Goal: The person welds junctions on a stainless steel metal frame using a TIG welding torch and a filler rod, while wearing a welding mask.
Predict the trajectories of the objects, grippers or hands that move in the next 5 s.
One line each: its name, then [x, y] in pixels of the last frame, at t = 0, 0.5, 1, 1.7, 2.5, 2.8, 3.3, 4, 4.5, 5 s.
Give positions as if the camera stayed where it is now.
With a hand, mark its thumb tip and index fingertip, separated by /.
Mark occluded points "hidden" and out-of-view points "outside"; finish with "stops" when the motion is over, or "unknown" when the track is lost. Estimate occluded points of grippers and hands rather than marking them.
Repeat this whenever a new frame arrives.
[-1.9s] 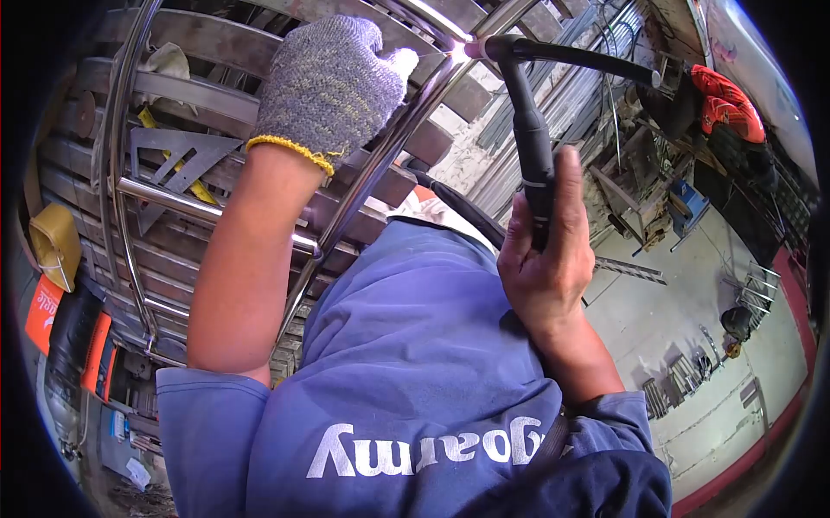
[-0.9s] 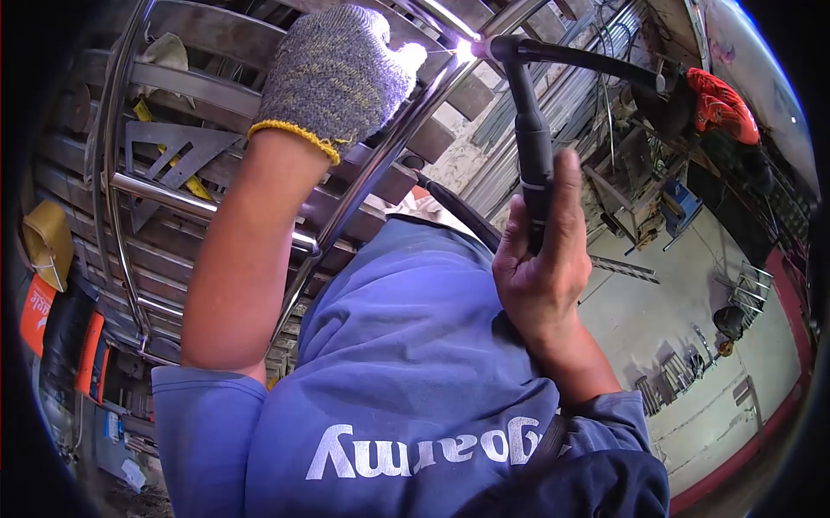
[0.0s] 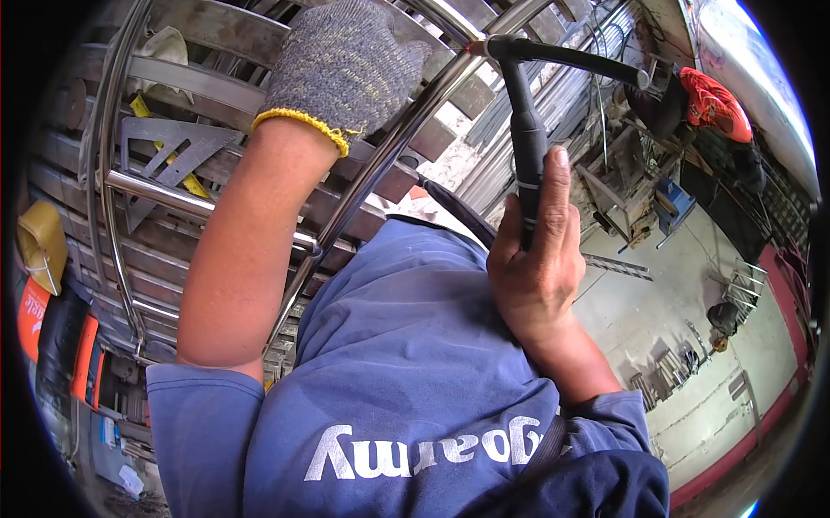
black TIG welding torch: [527, 129] [611, 166] [623, 172] [653, 192] [778, 119] outside outside outside outside outside
thin metal filler rod: [445, 51] [430, 49] [377, 170] [457, 285] [456, 254] [476, 163] [497, 54] [501, 35] stops
black sleeved torch cable: [460, 212] [487, 236] [524, 239] [567, 270] [646, 252] [618, 96] [560, 13] [562, 25] [565, 29] [568, 27]
left hand: [435, 49]/[393, 40] [391, 72]/[390, 55] [362, 220]/[366, 208] [477, 297]/[479, 289] [493, 277]/[500, 258] [560, 125]/[556, 114] [541, 66]/[536, 57] [574, 51]/[537, 36] [576, 55]/[538, 35] [540, 43]/[543, 37]
right hand: [517, 203]/[561, 148] [570, 232]/[669, 228] [608, 211]/[651, 184] [643, 228]/[678, 193] unknown

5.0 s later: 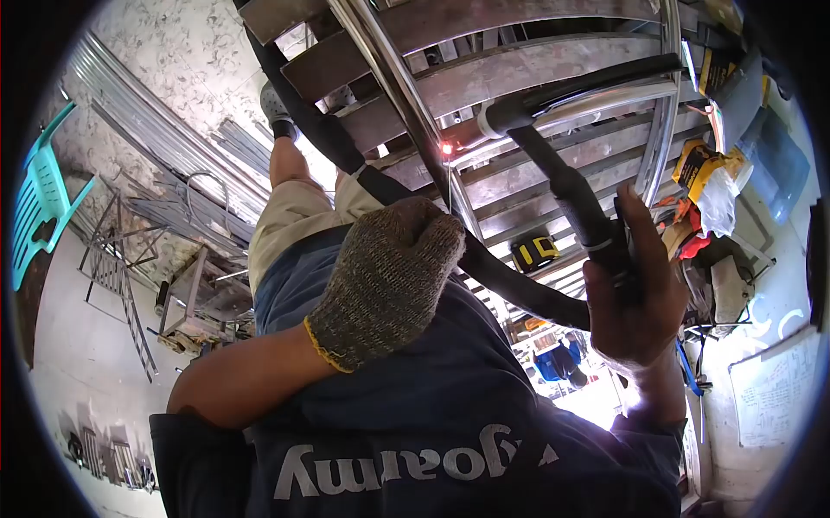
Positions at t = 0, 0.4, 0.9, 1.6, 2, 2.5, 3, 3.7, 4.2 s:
black TIG welding torch: [568, 188] [559, 192] [567, 194] [555, 191] [636, 262] [642, 392] hidden hidden [176, 415]
thin metal filler rod: [450, 190] [450, 191] [449, 189] [444, 189] [345, 95] [122, 201] hidden hidden hidden
black sleeved torch cable: [482, 267] [481, 266] [480, 267] [474, 270] [459, 288] [387, 390] hidden hidden hidden
left hand: [450, 234]/[446, 235] [427, 254]/[453, 226] [442, 238]/[443, 232] [434, 232]/[431, 223] [316, 154]/[300, 151] [135, 287]/[147, 297] unknown
right hand: [598, 265]/[629, 194] [591, 265]/[610, 192] [594, 272]/[628, 200] [592, 268]/[628, 191] [613, 327]/[690, 290] [563, 435]/[651, 423] unknown

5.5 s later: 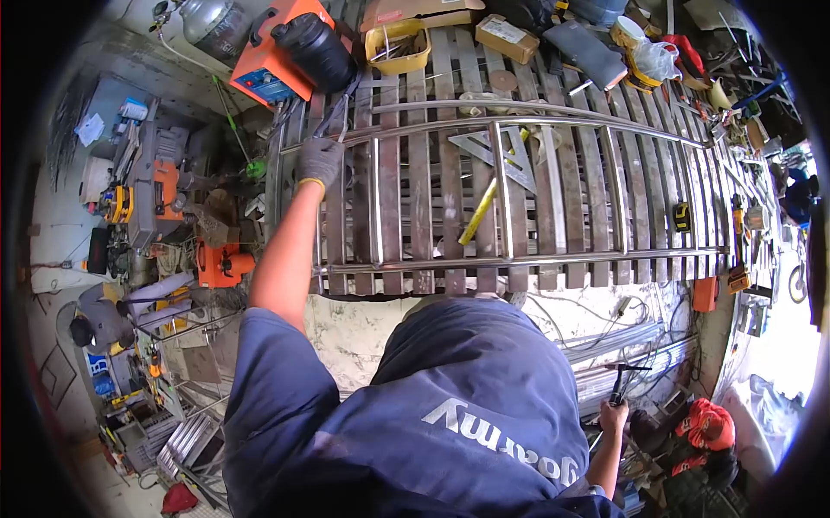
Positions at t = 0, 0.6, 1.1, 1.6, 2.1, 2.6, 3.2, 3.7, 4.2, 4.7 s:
black TIG welding torch: [617, 387] [572, 408] [564, 410] [616, 422] [652, 495] outside hidden hidden outside outside
black sleeved torch cable: hidden [299, 210] [501, 376] [515, 409] [548, 478] [564, 481] [540, 451] [518, 446] [468, 470] [544, 489]
left hand: [340, 144]/[336, 145] [303, 131]/[300, 127] [327, 113]/[331, 100] [282, 110]/[281, 102] [479, 253]/[481, 270] [594, 381]/[583, 374] [406, 326]/[407, 321] [342, 348]/[341, 344] [260, 343]/[257, 338] [362, 321]/[369, 311]
right hand: [604, 402]/[611, 401] [557, 428]/[576, 421] [545, 427]/[574, 421] [586, 436]/[612, 439] [625, 502]/[648, 503] outside unknown

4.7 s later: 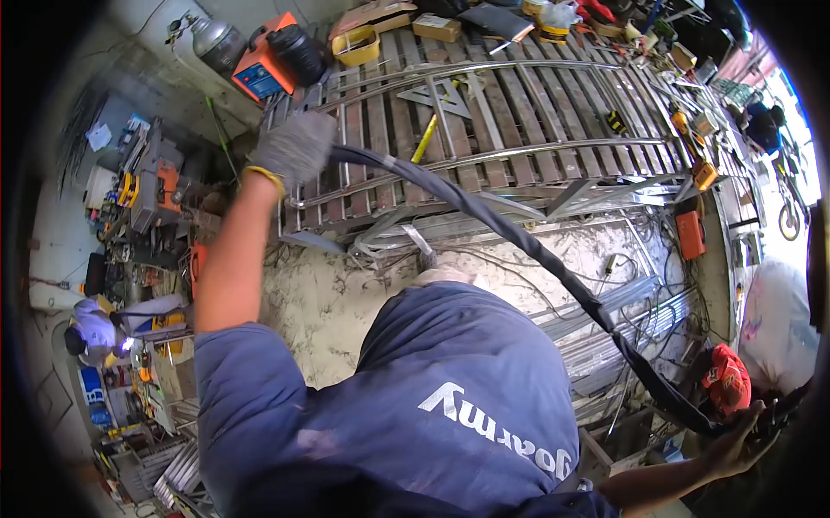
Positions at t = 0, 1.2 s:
black TIG welding torch: [782, 408] [762, 190]
black sleeved torch cable: [506, 231] [620, 208]
left hand: [318, 137]/[324, 134] [562, 167]/[567, 164]
right hand: [761, 405]/[774, 407] [764, 221]/[775, 195]

